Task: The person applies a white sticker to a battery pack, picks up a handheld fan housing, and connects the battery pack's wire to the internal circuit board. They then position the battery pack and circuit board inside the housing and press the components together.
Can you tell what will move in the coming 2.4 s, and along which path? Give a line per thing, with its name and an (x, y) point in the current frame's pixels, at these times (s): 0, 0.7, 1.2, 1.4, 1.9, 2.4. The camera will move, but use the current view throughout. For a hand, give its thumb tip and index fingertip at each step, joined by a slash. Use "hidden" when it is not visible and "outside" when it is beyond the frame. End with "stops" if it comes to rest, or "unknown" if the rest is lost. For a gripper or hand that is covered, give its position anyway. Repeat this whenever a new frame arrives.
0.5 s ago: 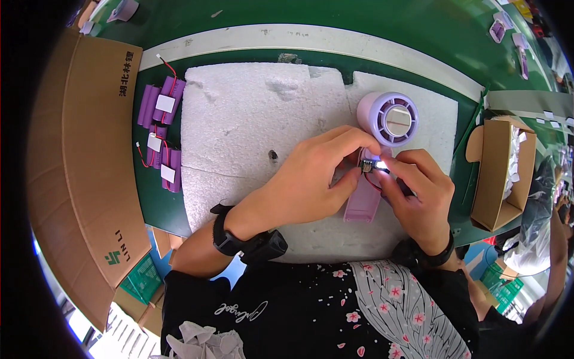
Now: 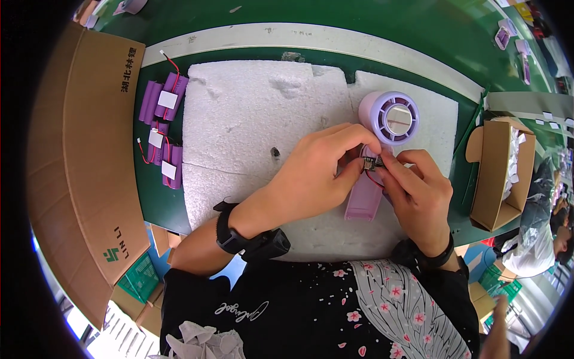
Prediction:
lilac handheld fan housing: (385, 138) (383, 139) (368, 119) stops
small green circuit board: (371, 163) (376, 169) (362, 148) stops
left hand: (353, 164)/(373, 150) (353, 166)/(383, 159) (340, 153)/(368, 142) (342, 155)/(369, 142) stops
right hand: (382, 175)/(385, 158) (379, 185)/(390, 160) (395, 184)/(403, 153) (405, 178)/(409, 167) (402, 175)/(404, 169) (405, 172)/(410, 164)

